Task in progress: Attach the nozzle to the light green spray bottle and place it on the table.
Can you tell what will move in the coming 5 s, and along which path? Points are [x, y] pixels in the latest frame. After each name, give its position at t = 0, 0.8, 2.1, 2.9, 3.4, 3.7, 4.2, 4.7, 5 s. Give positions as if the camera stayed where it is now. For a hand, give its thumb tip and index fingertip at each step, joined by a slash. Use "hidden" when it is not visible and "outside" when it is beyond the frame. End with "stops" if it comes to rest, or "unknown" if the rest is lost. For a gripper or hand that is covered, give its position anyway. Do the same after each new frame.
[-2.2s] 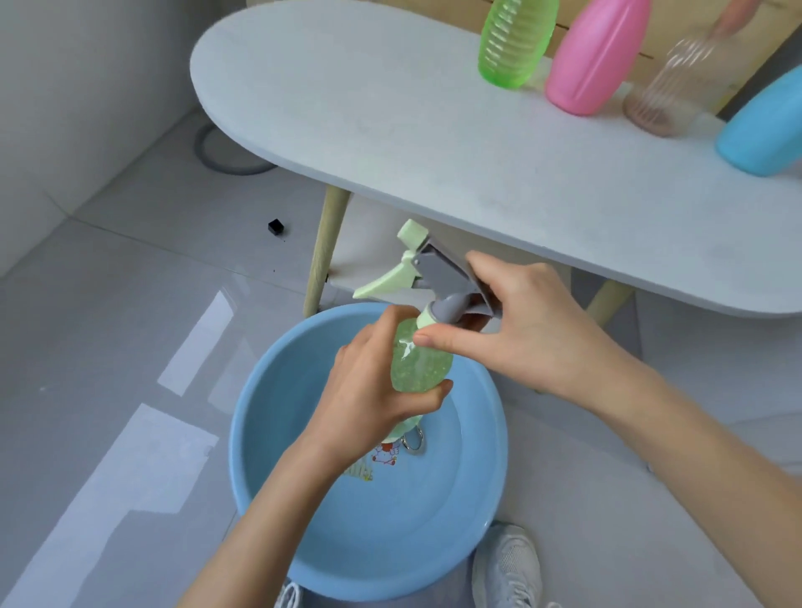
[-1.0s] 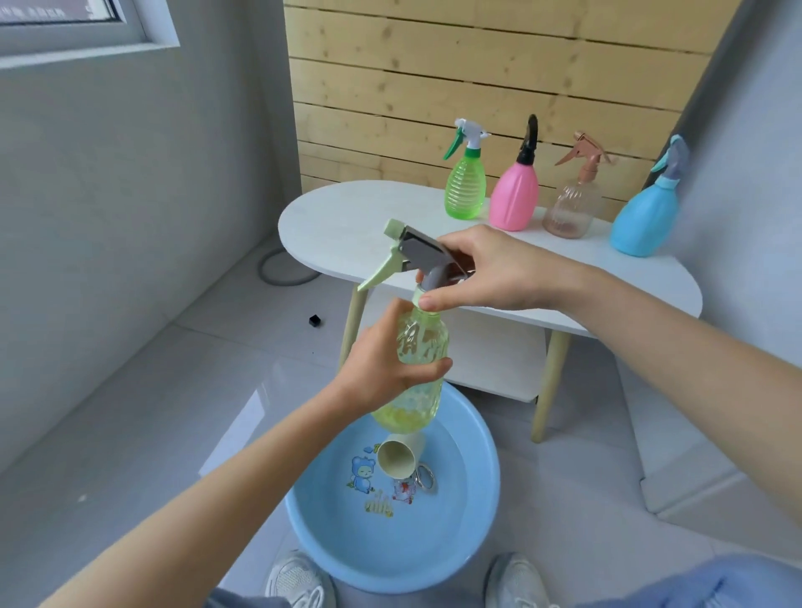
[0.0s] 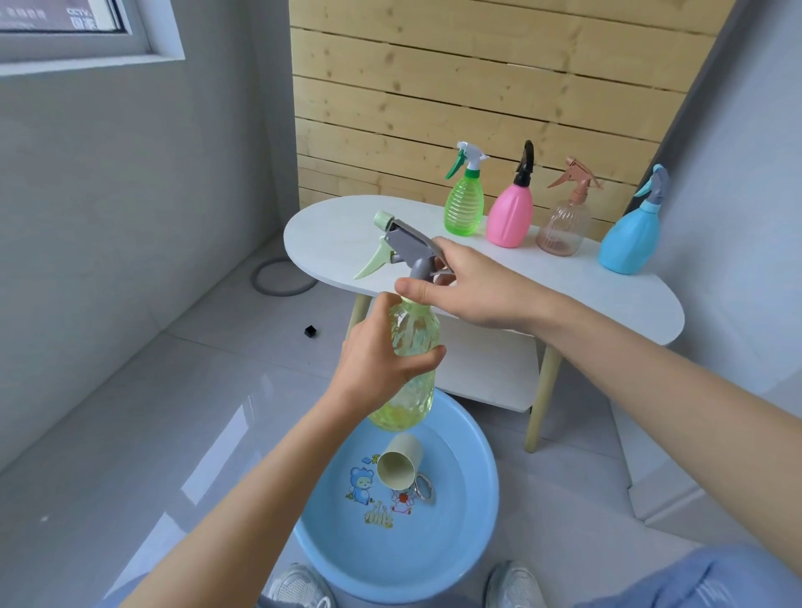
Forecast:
light green spray bottle: [410, 360] [415, 358] [417, 357] [419, 353] [431, 350] [439, 351] [470, 270] [447, 204] [423, 195]
gray and light green spray nozzle: [410, 246] [417, 244] [422, 242] [418, 233] [422, 235] [461, 235] [490, 160] [450, 125] [427, 129]
left hand: [444, 345]/[410, 285] [456, 343]/[416, 307] [456, 337]/[413, 303] [458, 333]/[417, 299] [468, 335]/[419, 292] [477, 375]/[435, 302] [493, 294]/[456, 244] [466, 213]/[428, 185] [438, 204]/[411, 184]
right hand: [391, 283]/[408, 277] [405, 293]/[405, 252] [410, 290]/[409, 248] [400, 284]/[403, 262] [408, 281]/[405, 259] [433, 277]/[441, 262] [459, 198]/[473, 187] [434, 147]/[440, 144] [412, 149]/[418, 146]

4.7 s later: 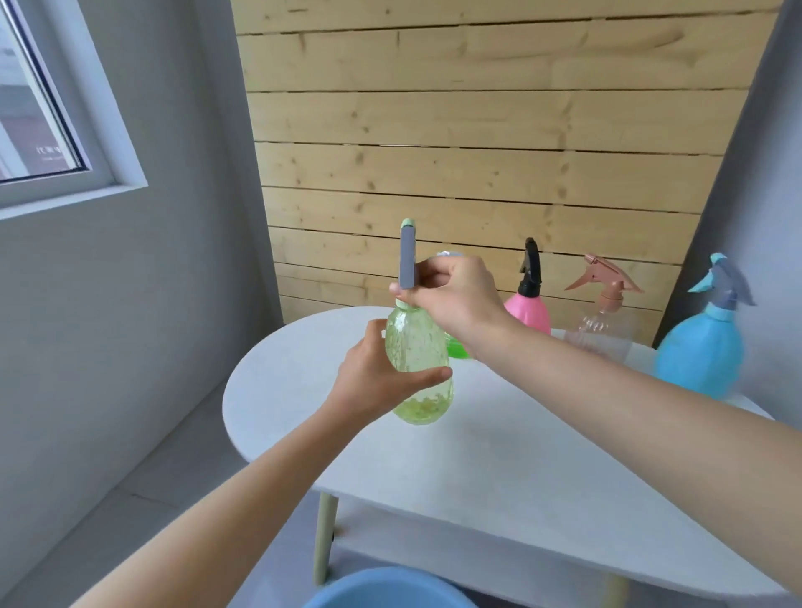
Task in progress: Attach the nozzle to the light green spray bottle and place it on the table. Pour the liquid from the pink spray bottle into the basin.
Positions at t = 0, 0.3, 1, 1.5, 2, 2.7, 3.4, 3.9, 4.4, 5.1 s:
light green spray bottle: [419, 359] [397, 326] [387, 308] stops
gray and light green spray nozzle: [407, 256] [389, 248] [386, 238] stops
pink spray bottle: [528, 313] [528, 313] [528, 313] [528, 313] [528, 313] [534, 331] [540, 444] outside outside outside
black spray nozzle: [530, 267] [530, 267] [530, 267] [530, 263] [531, 259] [548, 246] [659, 331] [603, 533] outside outside
left hand: [449, 369]/[396, 323] [419, 334]/[385, 306] [402, 316]/[384, 289] [390, 293]/[379, 269] [490, 322]/[484, 300] [560, 338]/[508, 287] [612, 559]/[526, 382] outside/[494, 550] outside/[433, 567] outside/[411, 574]
right hand: [388, 288]/[397, 282] [374, 273]/[379, 270] [381, 253]/[378, 257] [456, 246]/[445, 232] [515, 273]/[516, 249] [558, 262]/[540, 247] [660, 390]/[667, 341] outside/[630, 576] outside outside

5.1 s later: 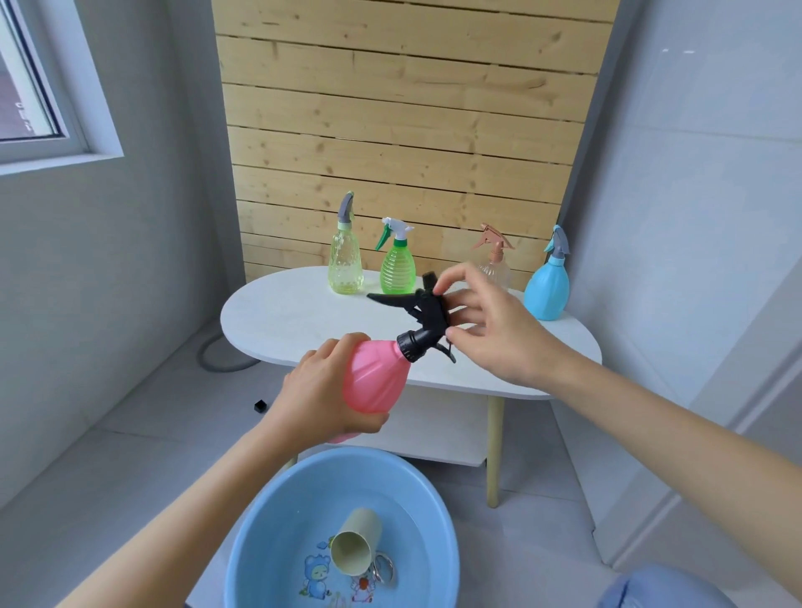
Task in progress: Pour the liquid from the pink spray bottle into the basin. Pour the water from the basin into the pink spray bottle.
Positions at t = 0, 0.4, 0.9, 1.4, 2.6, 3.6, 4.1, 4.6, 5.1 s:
pink spray bottle: [373, 379] [371, 378] [370, 386] [356, 379] [342, 403] [387, 447] [388, 533] [372, 559] [386, 566]
black spray nozzle: [426, 316] [432, 333] [455, 346] [504, 333] [425, 355] [427, 346] stops
left hand: [385, 417]/[371, 343] [386, 417]/[370, 341] [389, 420]/[370, 351] [386, 387]/[351, 348] [358, 401]/[341, 367] [368, 419]/[373, 422] [318, 528]/[312, 514] [260, 580]/[261, 547] [266, 589]/[248, 544]
right hand: [451, 327]/[436, 293] [448, 300]/[428, 311] [471, 347]/[447, 335] [516, 322]/[499, 305] [429, 344]/[435, 343] [365, 455]/[395, 419] [371, 532]/[394, 501] [351, 556]/[382, 518] [359, 568]/[395, 522]

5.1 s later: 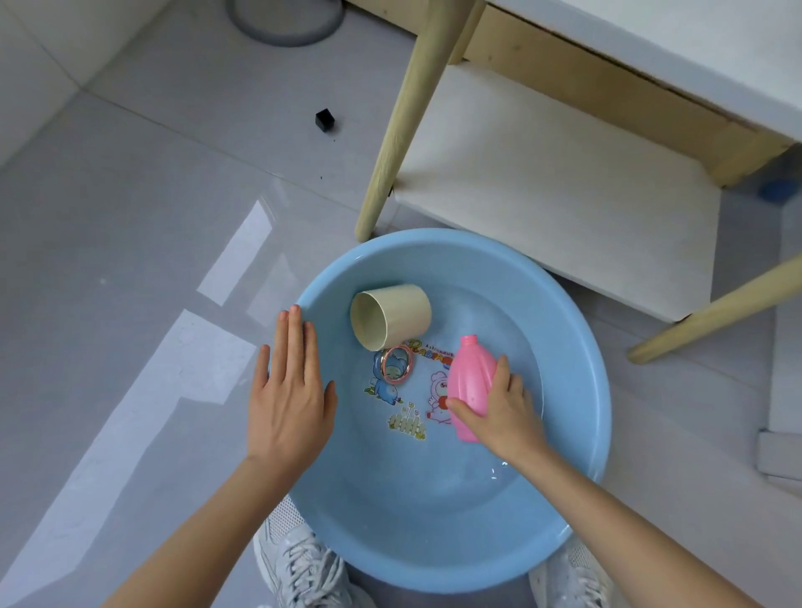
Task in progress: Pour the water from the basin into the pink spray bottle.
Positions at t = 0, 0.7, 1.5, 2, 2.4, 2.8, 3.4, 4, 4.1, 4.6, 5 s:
pink spray bottle: [472, 386] [481, 390] [478, 390] [492, 401] [508, 412] stops
blue plastic basin: [441, 410] [441, 410] [446, 408] [454, 419] [472, 432] stops
left hand: [324, 390]/[301, 332] [324, 389]/[296, 330] [296, 366]/[286, 335] [312, 381]/[305, 373] [308, 389]/[299, 384] [310, 388]/[301, 371] [309, 392]/[299, 380] stops
right hand: [447, 398]/[505, 353] [453, 393]/[502, 367] [452, 392]/[500, 369] [464, 402]/[513, 389] [483, 415]/[531, 401] [480, 417]/[529, 402] stops

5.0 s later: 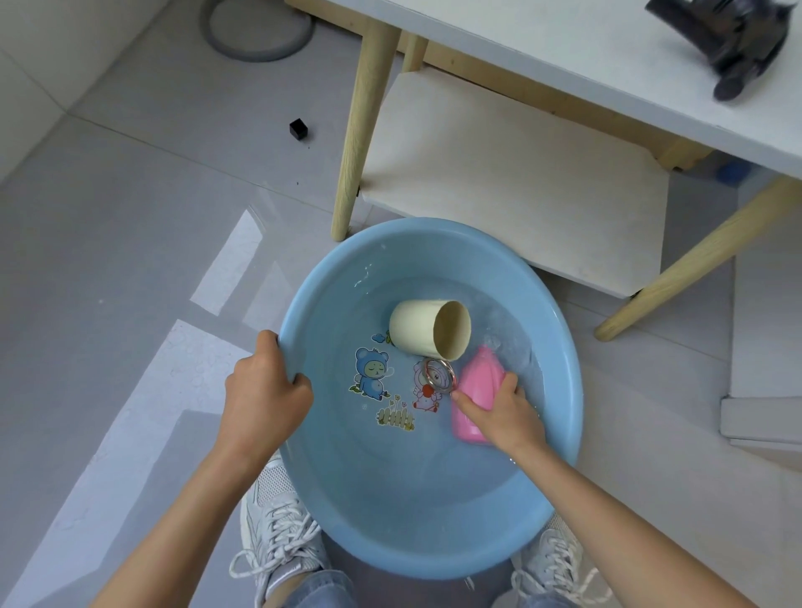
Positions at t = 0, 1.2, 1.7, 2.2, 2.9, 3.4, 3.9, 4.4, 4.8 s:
pink spray bottle: [479, 392] [478, 392] [479, 393] [471, 389] [445, 358] [385, 334] [328, 350] [331, 366] [340, 365]
blue plastic basin: [430, 399] [431, 397] [424, 399] [409, 393] stops
cream cup with ring handle: [430, 330] [430, 330] [430, 330] [430, 330] [430, 330] [430, 330] [430, 330] [396, 320] [411, 320]
left hand: [284, 373]/[273, 366] [286, 371]/[274, 364] [282, 370]/[269, 362] [278, 368]/[266, 358] [389, 401]/[388, 314] [416, 398]/[375, 300] [351, 402]/[313, 316] [348, 412]/[314, 332] [353, 411]/[314, 334]
right hand: [453, 392]/[499, 386] [453, 390]/[498, 385] [453, 394]/[501, 386] [446, 400]/[500, 370] [413, 398]/[470, 321] [374, 372]/[404, 297] [434, 361]/[453, 343] [416, 349]/[426, 358] [435, 331]/[422, 356]

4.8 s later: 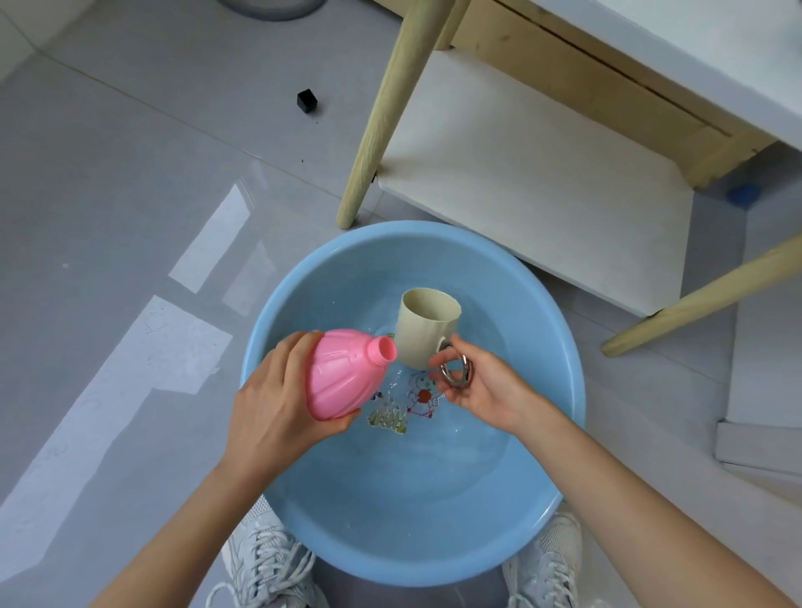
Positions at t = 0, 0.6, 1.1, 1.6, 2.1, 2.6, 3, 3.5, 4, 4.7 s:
cream cup with ring handle: [426, 326] [462, 335] [471, 350] [461, 345] [427, 329] [413, 327] [409, 320] stops
right hand: [447, 339]/[434, 365] [470, 389]/[483, 382] [478, 368]/[481, 371] [507, 370]/[509, 387] [515, 366]/[487, 364] [487, 363]/[479, 370] [481, 358]/[472, 360] [476, 357]/[470, 360] [470, 362]/[467, 362] [466, 367]/[467, 367]

